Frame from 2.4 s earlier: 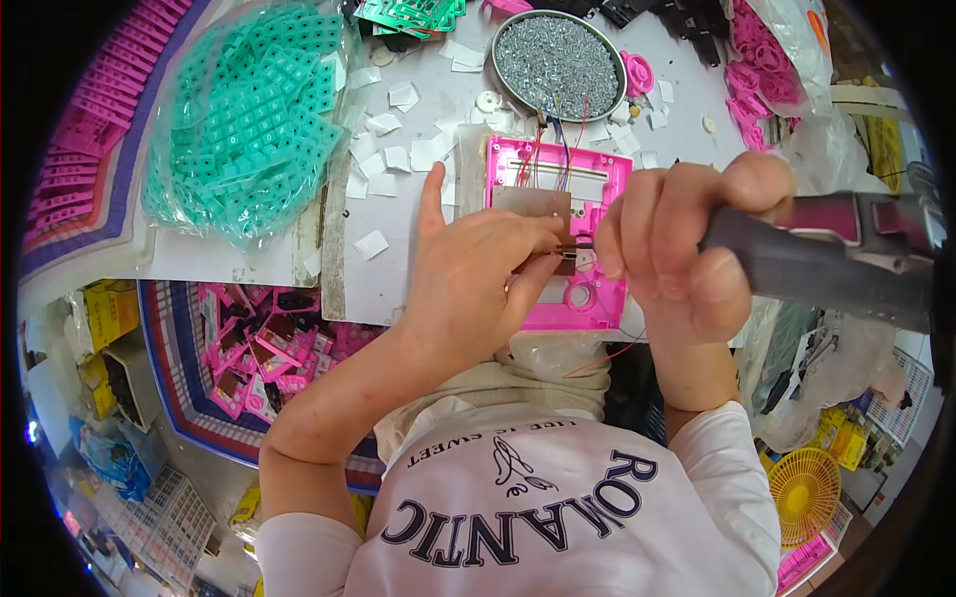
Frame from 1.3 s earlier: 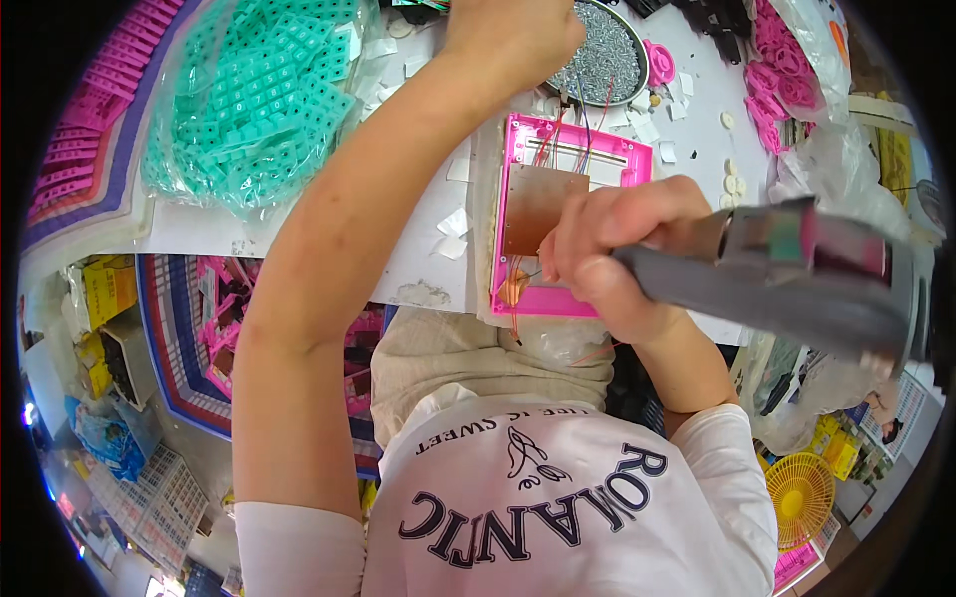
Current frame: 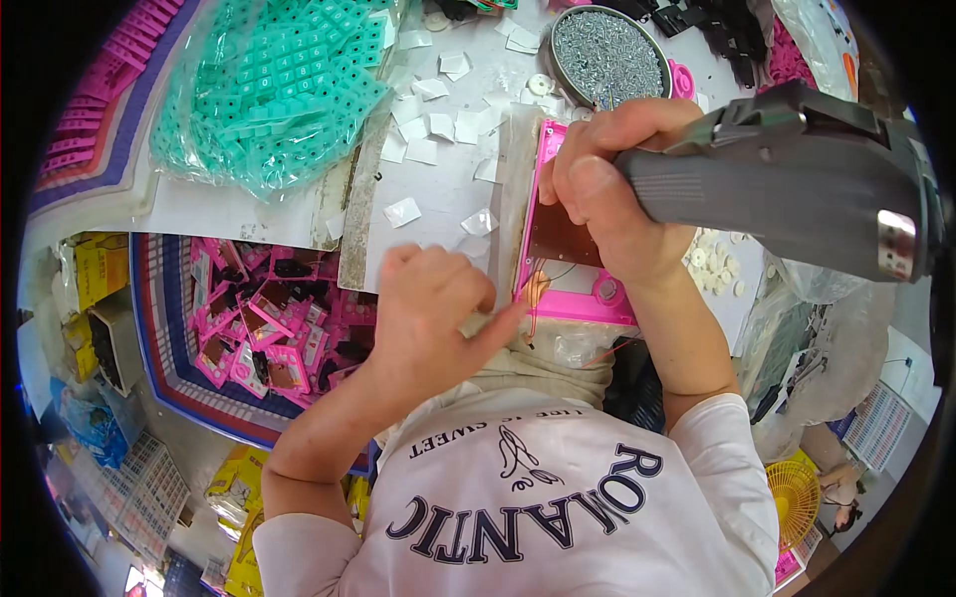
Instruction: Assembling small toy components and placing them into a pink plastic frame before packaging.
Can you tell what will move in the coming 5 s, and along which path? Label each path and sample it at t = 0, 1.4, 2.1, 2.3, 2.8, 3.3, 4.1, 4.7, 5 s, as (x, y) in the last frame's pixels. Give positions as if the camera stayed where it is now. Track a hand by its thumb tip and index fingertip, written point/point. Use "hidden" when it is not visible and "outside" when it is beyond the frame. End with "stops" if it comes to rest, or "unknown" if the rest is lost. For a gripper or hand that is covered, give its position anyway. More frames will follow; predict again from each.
grey electric screwdriver: (762, 187) hidden (813, 150) stops
small copper-colored wired board: (535, 288) (551, 269) (560, 262) (565, 255) (559, 257) (561, 258) (559, 256) (573, 264) (555, 279)
left hand: (511, 311)/(484, 306) (529, 283)/(539, 270) (542, 275)/(542, 262) (544, 280)/(539, 264) (538, 275)/(539, 262) (539, 273)/(540, 263) (537, 270)/(536, 260) (547, 269)/(554, 260) (556, 248)/(560, 255)
right hand: (571, 163)/(603, 114) (570, 266)/(572, 257) (576, 267)/(577, 256) (580, 259)/(579, 249) (577, 263)/(580, 255) (578, 262)/(579, 254) (575, 263)/(580, 253) (582, 278)/(590, 257) (564, 301)/(573, 282)

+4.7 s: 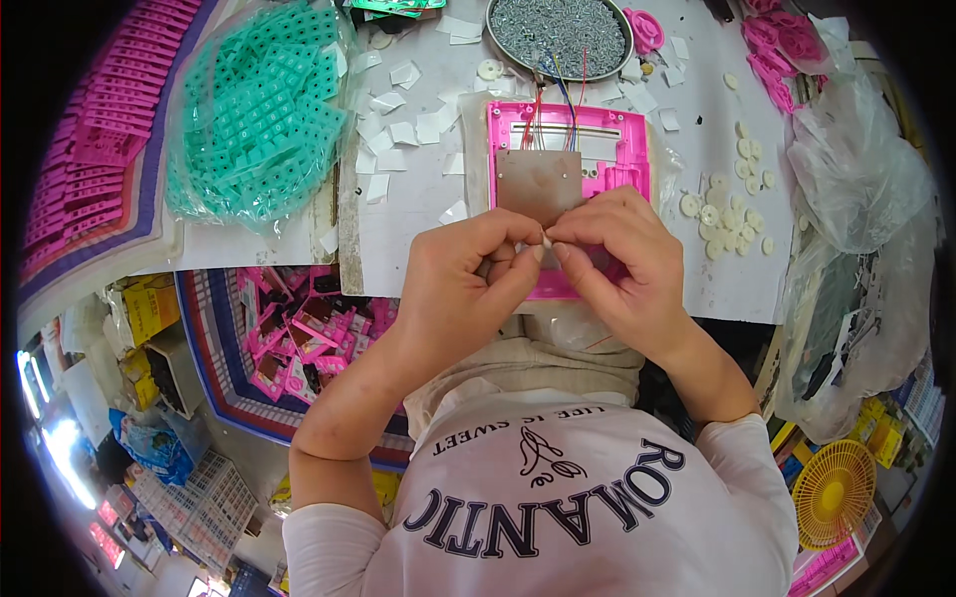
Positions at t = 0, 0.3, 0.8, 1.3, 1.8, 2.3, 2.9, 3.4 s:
small copper-colored wired board: (545, 242) (529, 261) (526, 259) stops
left hand: (524, 252)/(530, 242) (527, 228)/(538, 235) (522, 239)/(536, 223) (520, 241)/(540, 222) (450, 255)/(441, 245) (474, 204)/(488, 227) (521, 247)/(524, 267) (505, 310)/(516, 267)
right hand: (561, 255)/(559, 232) (550, 282)/(548, 261) (553, 282)/(551, 265) (556, 285)/(550, 269) (561, 284)/(537, 254) (566, 305)/(527, 253) (593, 283)/(584, 226) (620, 274)/(622, 258)

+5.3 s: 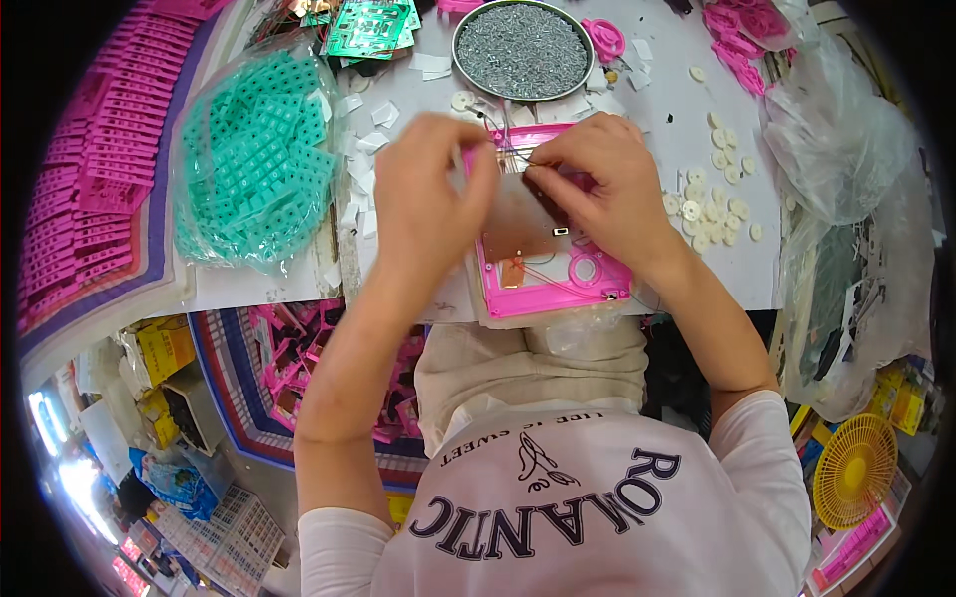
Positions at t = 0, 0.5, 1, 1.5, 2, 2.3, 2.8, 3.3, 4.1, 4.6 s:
left hand: (495, 157)/(485, 139) (490, 132)/(478, 123) (502, 124)/(492, 111) (537, 168)/(540, 155) (557, 186)/(553, 175) (550, 176)/(542, 168) (546, 167)/(538, 161) (546, 167)/(540, 162) (480, 124)/(471, 120) (493, 139)/(490, 129)
right hand: (542, 173)/(541, 164) (568, 99)/(521, 73) (576, 153)/(569, 139) (578, 230)/(584, 221) (582, 225)/(590, 216) (590, 218)/(590, 205) (574, 184)/(576, 174) (588, 225)/(575, 191) (586, 223)/(569, 183) (514, 117)/(510, 104)

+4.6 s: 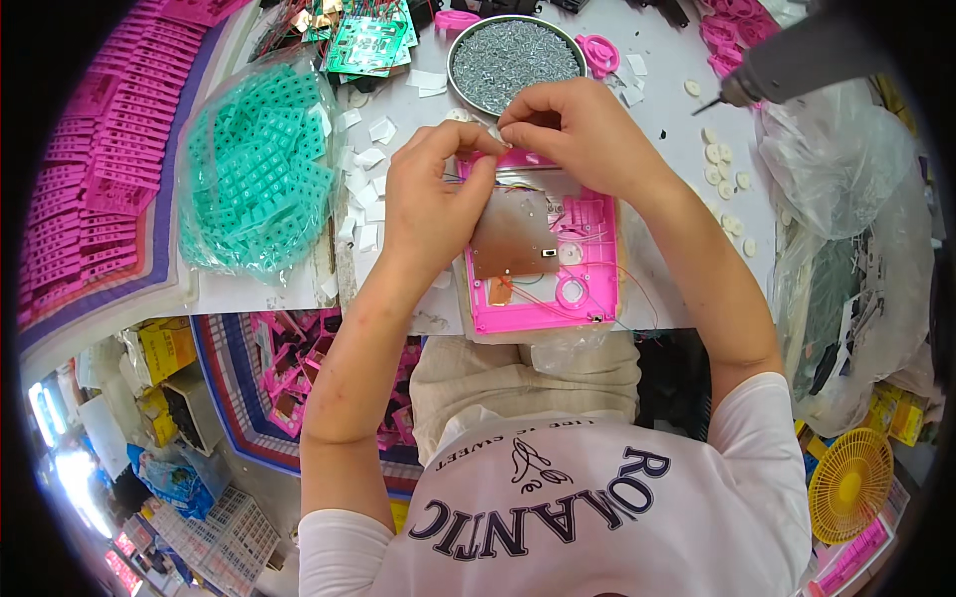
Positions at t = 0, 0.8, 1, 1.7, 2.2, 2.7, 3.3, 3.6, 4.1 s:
black plastic module: hidden hidden hidden outside (729, 84) (547, 231) (532, 233) (532, 230) (531, 241)
left hand: (488, 157)/(486, 147) (519, 195)/(525, 187) (512, 206)/(518, 200) (512, 209)/(516, 203) (492, 193)/(492, 182) (475, 194)/(478, 181) (494, 214)/(502, 198) (486, 220)/(497, 203) (490, 224)/(501, 211)
right hand: (509, 135)/(506, 122) (572, 208)/(536, 165) (624, 172)/(583, 128) (675, 38)/(680, 12) (765, 103)/(759, 55) (567, 251)/(544, 183) (561, 235)/(549, 181) (566, 244)/(555, 197) (548, 248)/(536, 209)

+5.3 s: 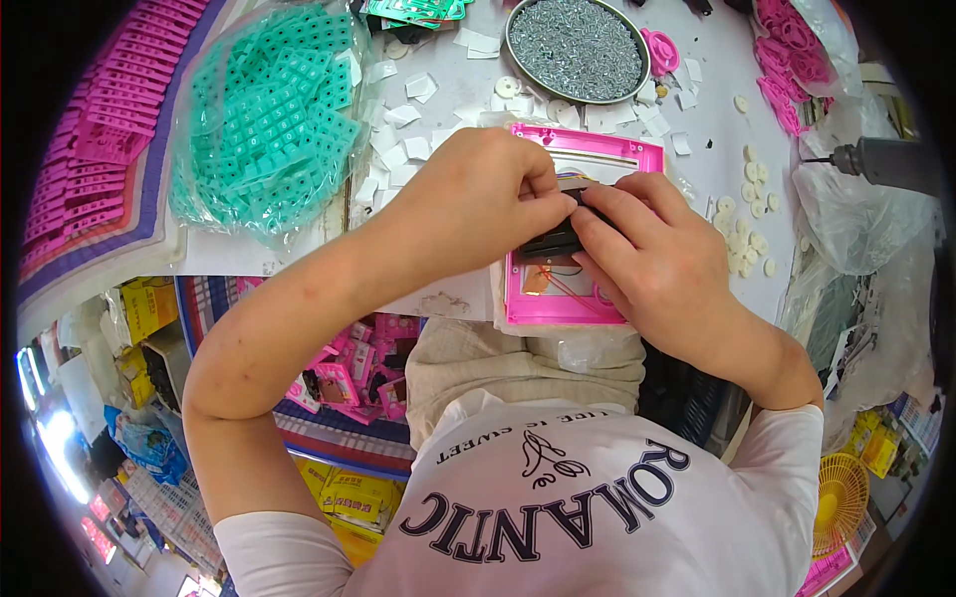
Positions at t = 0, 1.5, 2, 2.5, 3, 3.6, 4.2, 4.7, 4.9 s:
grey electric screwdriver: (893, 163) (829, 68) (858, 294) (845, 318) (856, 310) (828, 250) (805, 255) hidden hidden
black plastic module: (556, 231) (603, 217) (603, 217) (603, 217) (603, 217) (572, 225) (566, 227) (582, 214) (598, 165)
left hand: (556, 207)/(536, 209) (578, 40)/(551, 33) (576, 253)/(585, 243) (583, 258)/(585, 248) (574, 259)/(564, 219) (552, 261)/(552, 208) (549, 256)/(551, 207) (555, 251)/(543, 179) (566, 242)/(521, 146)

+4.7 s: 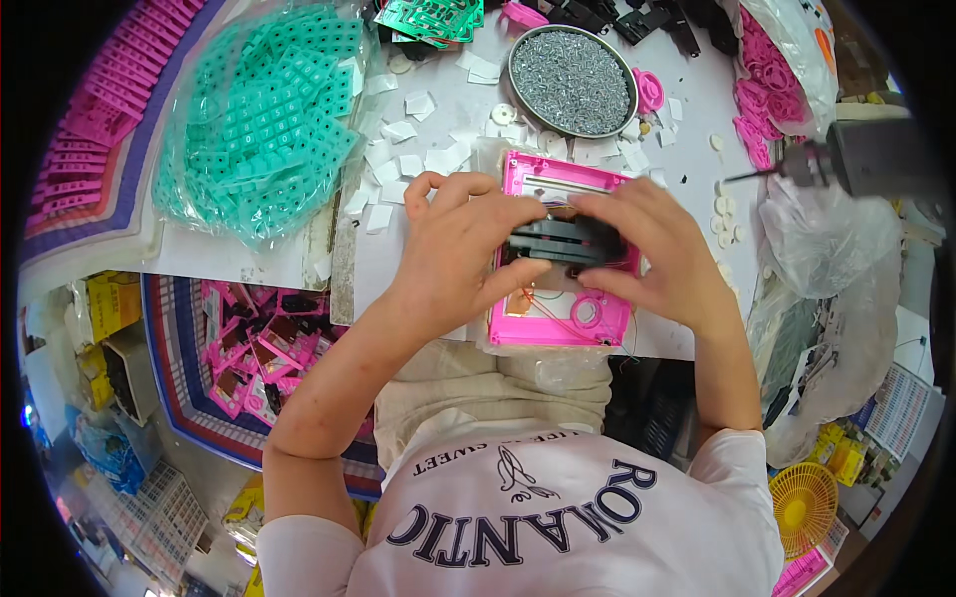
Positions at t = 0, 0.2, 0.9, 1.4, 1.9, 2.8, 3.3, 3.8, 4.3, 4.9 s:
grey electric screwdriver: (881, 158) (881, 158) (866, 131) (851, 109) (874, 184) (856, 186) (825, 127) hidden hidden (802, 160)
pink plastic frame with circuit board: (563, 261) (563, 261) (563, 261) (563, 261) (563, 261) (568, 262) (564, 265) (355, 391) hidden hidden
black plastic module: (562, 240) (580, 194) (563, 185) (561, 184) (561, 184) (585, 191) (566, 193) hidden hidden hidden
round pink plastic piece: hidden hidden hidden hidden hidden hidden hidden (744, 138) (586, 269) (585, 275)
left hand: (536, 274)/(532, 205) (549, 266)/(514, 172) (541, 242)/(546, 189) (576, 84)/(556, 77) (603, 190)/(600, 182) (597, 214)/(594, 178) (572, 216)/(587, 176) (344, 407)/(346, 345) (552, 350)/(572, 291) (134, 78)/(107, 123)
right hand: (592, 272)/(584, 189) (618, 180)/(602, 169) (606, 214)/(604, 175) (754, 100)/(765, 71) (844, 159)/(802, 54) (742, 145)/(734, 126) (755, 126)/(682, 50) (748, 135)/(752, 133) (594, 264)/(597, 252) (603, 262)/(599, 242)

